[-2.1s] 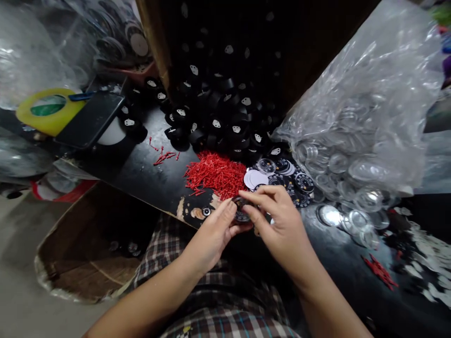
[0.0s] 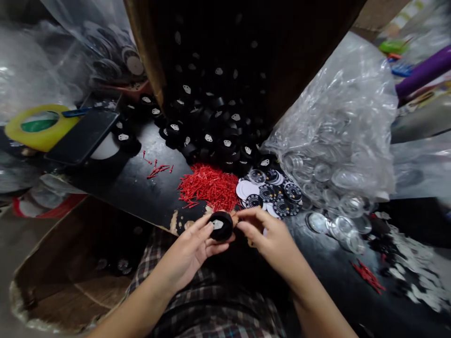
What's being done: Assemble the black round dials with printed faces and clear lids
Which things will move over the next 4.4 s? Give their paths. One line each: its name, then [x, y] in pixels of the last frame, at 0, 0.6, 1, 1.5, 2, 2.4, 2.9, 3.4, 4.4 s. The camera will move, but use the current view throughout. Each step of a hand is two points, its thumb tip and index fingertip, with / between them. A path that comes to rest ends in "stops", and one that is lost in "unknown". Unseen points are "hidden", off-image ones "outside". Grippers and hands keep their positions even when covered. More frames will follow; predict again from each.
black round dial casing: [221, 226] [221, 218] [227, 217] [230, 238] [212, 226] [216, 223] [224, 218] [225, 225] [238, 220]
printed dial face: hidden [250, 216] [235, 215] [224, 220] [213, 225] [217, 223] [227, 218] [232, 219] [241, 221]
small red needle: hidden hidden hidden hidden hidden [233, 222] [228, 224] [233, 225] [242, 225]
left hand: [217, 221]/[225, 212] [213, 210]/[225, 205] [227, 220]/[229, 204] [232, 245]/[239, 224] [214, 226]/[217, 215] [213, 224]/[212, 203] [229, 227]/[228, 214] [227, 232]/[229, 216] [239, 225]/[239, 209]
right hand: [239, 220]/[239, 214] [251, 212]/[249, 202] [239, 213]/[244, 214] [237, 236]/[240, 230] [236, 215]/[239, 218] [236, 223]/[238, 229] [234, 226]/[234, 232] [233, 233]/[239, 247] [319, 190]/[321, 183]

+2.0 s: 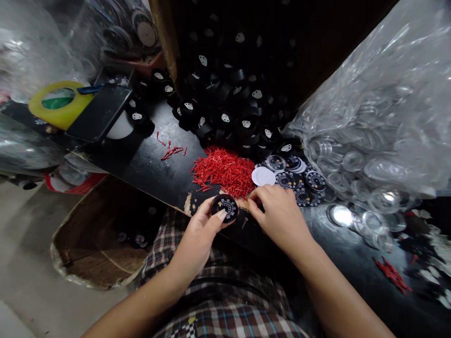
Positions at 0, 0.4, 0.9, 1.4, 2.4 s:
black round dial casing: [225, 209] [230, 206] [238, 202] [239, 208] [253, 205]
printed dial face: [226, 208] [231, 206] [242, 202] [246, 203] [256, 206]
small red needle: hidden [248, 206] [243, 208] [248, 209] [257, 210]
left hand: [228, 209]/[230, 198] [227, 207]/[226, 186] [243, 211]/[243, 198] [241, 216]/[244, 200] [254, 210]/[253, 194]
right hand: [249, 201]/[251, 204] [251, 208]/[252, 214] [249, 211]/[248, 216] [248, 218]/[254, 231] [344, 178]/[347, 172]

